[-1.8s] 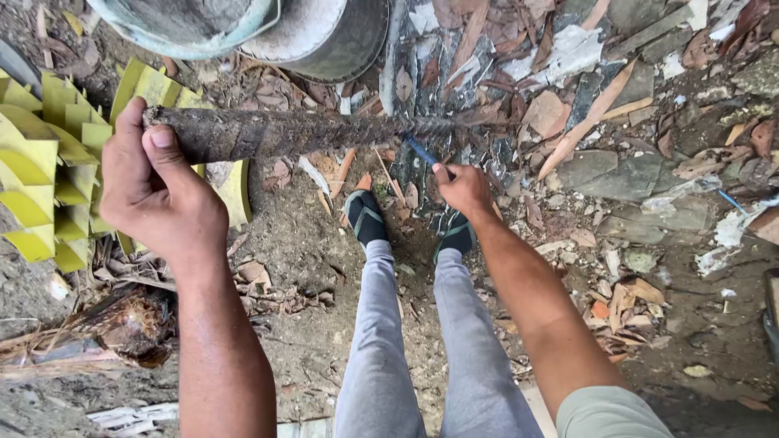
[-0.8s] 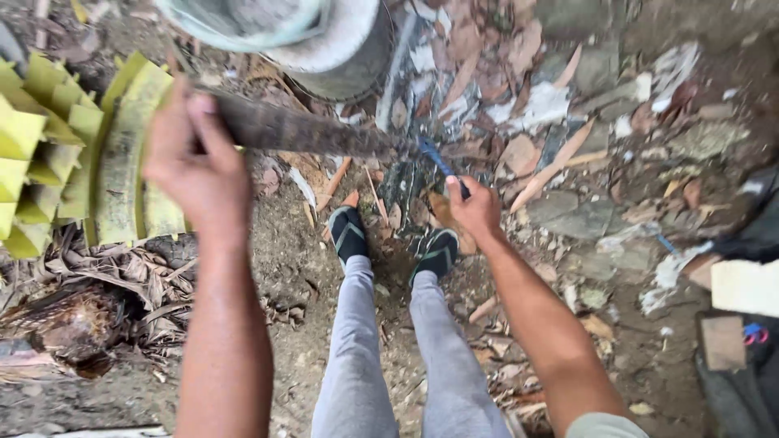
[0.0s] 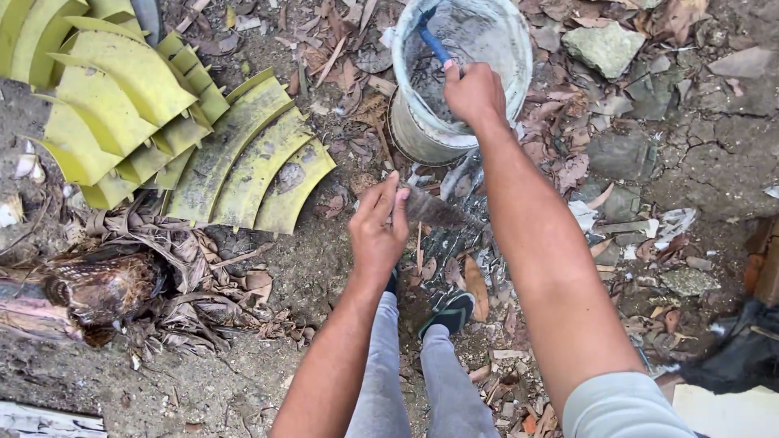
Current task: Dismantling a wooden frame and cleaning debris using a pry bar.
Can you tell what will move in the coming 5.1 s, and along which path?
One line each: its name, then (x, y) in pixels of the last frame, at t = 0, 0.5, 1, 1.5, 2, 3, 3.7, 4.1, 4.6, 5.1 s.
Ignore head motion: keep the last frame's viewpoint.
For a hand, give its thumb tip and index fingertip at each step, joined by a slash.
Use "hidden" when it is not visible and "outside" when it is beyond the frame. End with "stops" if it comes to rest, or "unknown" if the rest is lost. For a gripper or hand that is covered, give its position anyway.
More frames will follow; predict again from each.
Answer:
dark weathered wooden plank: (432, 209) (431, 207) (429, 205) (424, 201) (387, 172) (384, 153) (376, 151) (388, 145) (392, 144) (381, 134)
blue pry bar: (438, 51) (468, 66) (455, 88) (454, 99) (470, 194) (447, 187) (447, 181) (443, 181) (445, 176) (439, 179)
left hand: (401, 192)/(395, 171) (400, 187)/(393, 167) (395, 180)/(389, 162) (386, 176)/(381, 157) (312, 145)/(303, 126) (280, 132)/(264, 113) (274, 128)/(252, 110) (298, 120)/(280, 102) (303, 123)/(283, 102) (296, 108)/(275, 83)
right hand: (448, 64)/(457, 86) (467, 86)/(480, 97) (461, 106)/(478, 98) (452, 119)/(464, 122) (479, 205)/(490, 211) (456, 200)/(463, 197) (455, 197)/(462, 200) (455, 198)/(460, 199) (457, 194)/(463, 197) (447, 191)/(448, 188)

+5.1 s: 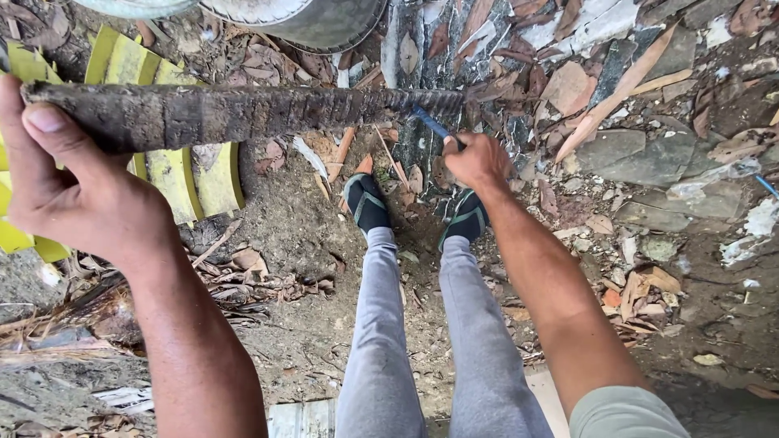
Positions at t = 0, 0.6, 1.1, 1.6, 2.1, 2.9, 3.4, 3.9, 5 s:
dark weathered wooden plank: (262, 112) (253, 100) (230, 117) (230, 124) (230, 121) (249, 116) hidden hidden hidden
blue pry bar: (439, 129) (426, 86) (441, 121) (416, 145) (454, 126) (443, 134) (450, 118) (469, 121) (741, 397)
left hand: (42, 120)/(12, 79) (46, 149)/(63, 124) (22, 156)/(47, 135) (20, 145)/(45, 135) (33, 168)/(39, 155) (42, 128)/(91, 158) unknown
right hand: (450, 146)/(456, 140) (434, 100)/(433, 107) (439, 143)/(456, 154) (425, 157)/(434, 160) (461, 138)/(466, 144) (444, 147)/(457, 164) (457, 133)/(469, 130) (473, 134)/(483, 136) outside

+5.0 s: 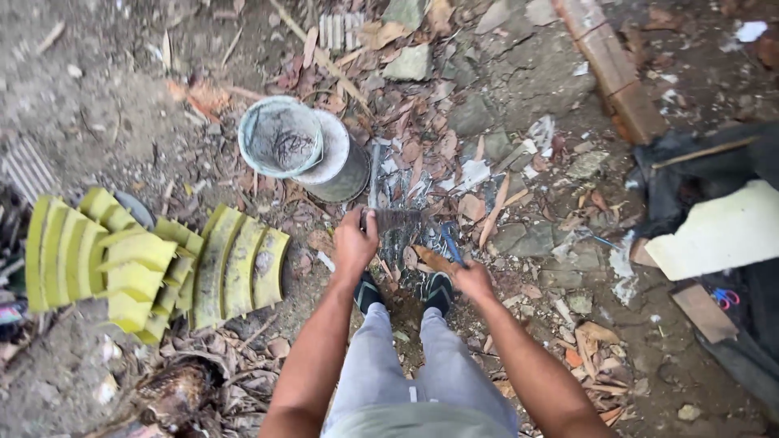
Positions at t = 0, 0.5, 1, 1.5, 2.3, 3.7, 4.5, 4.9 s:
dark weathered wooden plank: (394, 221) (368, 168) (299, 134) (274, 145) (342, 235) outside outside outside
blue pry bar: (453, 248) (421, 194) (420, 132) (420, 130) (489, 242) outside outside outside
left hand: (372, 215)/(366, 207) (307, 150)/(310, 155) (160, 100)/(145, 82) (97, 112)/(99, 89) (150, 129)/(164, 95) outside outside outside
right hand: (452, 267)/(454, 275) (420, 208)/(417, 205) (398, 158)/(390, 153) (396, 153)/(393, 146) (473, 258)/(466, 260) outside outside outside

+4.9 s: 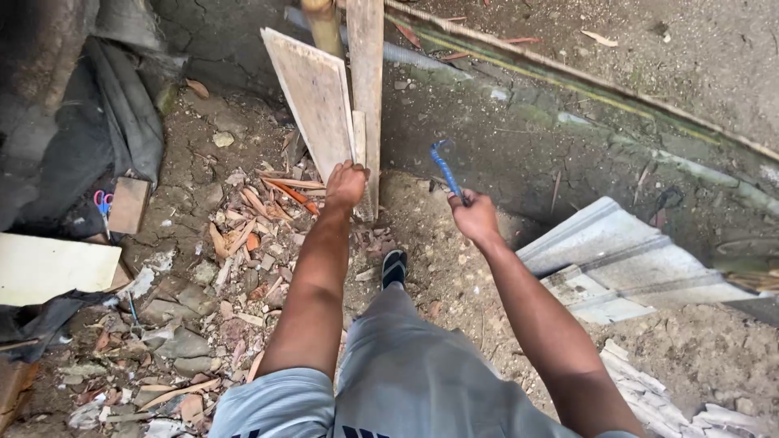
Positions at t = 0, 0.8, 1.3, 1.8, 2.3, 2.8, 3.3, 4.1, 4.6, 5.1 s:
dark weathered wooden plank: (365, 204) (343, 190) (332, 244) (332, 244) (332, 244) hidden hidden hidden hidden hidden
blue pry bar: (449, 179) (410, 179) (339, 244) (308, 326) outside outside outside outside outside outside
left hand: (359, 182)/(365, 177) (332, 201)/(327, 184) (298, 277)/(293, 271) (290, 424)/(281, 415) outside outside outside outside outside outside
right hand: (451, 194)/(455, 206) (415, 193)/(419, 201) (353, 250)/(354, 251) (327, 328)/(337, 321) outside outside outside outside outside outside

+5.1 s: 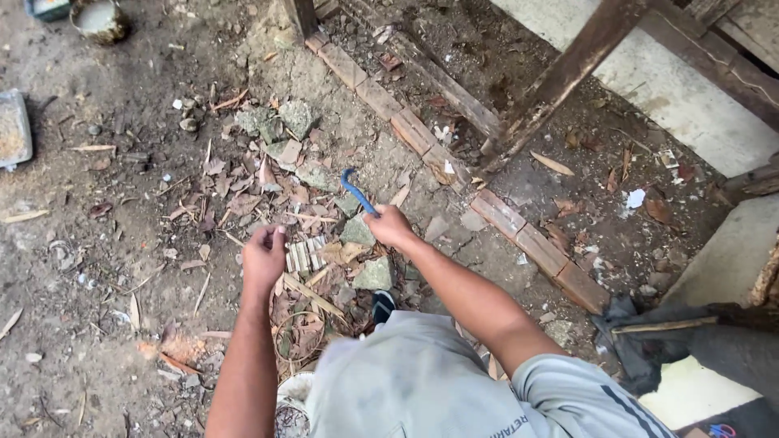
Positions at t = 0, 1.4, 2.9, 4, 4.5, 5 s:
blue pry bar: (363, 200) (260, 59) (389, 135) (317, 295) (327, 326) (331, 335)
long thin rusty metal blade: hidden hidden (436, 6) hidden hidden (423, 66)
left hand: (281, 230)/(284, 231) (270, 70)/(272, 74) (430, 11)/(424, 16) unknown
right hand: (364, 217)/(368, 224) (262, 78)/(268, 74) (400, 140)/(402, 149) (323, 309)/(320, 319) (325, 336)/(319, 338) (333, 327)/(336, 332)

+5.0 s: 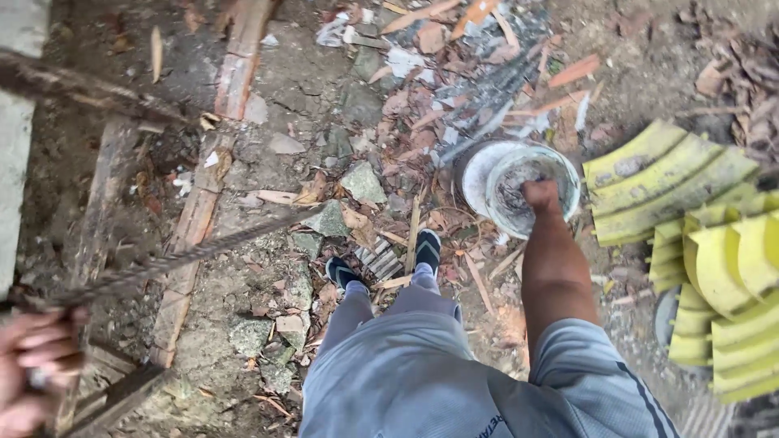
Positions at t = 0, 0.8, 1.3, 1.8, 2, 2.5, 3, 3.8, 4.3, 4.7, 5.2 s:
blue pry bar: (533, 177) (546, 159) stops
long thin rusty metal blade: (183, 258) (378, 184) (420, 183) (428, 202) (419, 206) (300, 277) (76, 397) hidden hidden hidden hidden
left hand: (10, 321)/(30, 324) (359, 197)/(358, 203) (397, 185)/(401, 192) (390, 207)/(422, 208) (363, 235)/(383, 232) (253, 273)/(246, 254) (77, 396)/(81, 373) outside outside outside outside
right hand: (524, 182)/(525, 178) (540, 185)/(551, 184) (468, 172)/(467, 161) (425, 205)/(449, 179) (445, 195)/(454, 186) (275, 245)/(262, 227) (61, 380)/(30, 362) (62, 425)/(68, 394) (39, 405)/(9, 398) (49, 437)/(18, 426) outside/(6, 417)

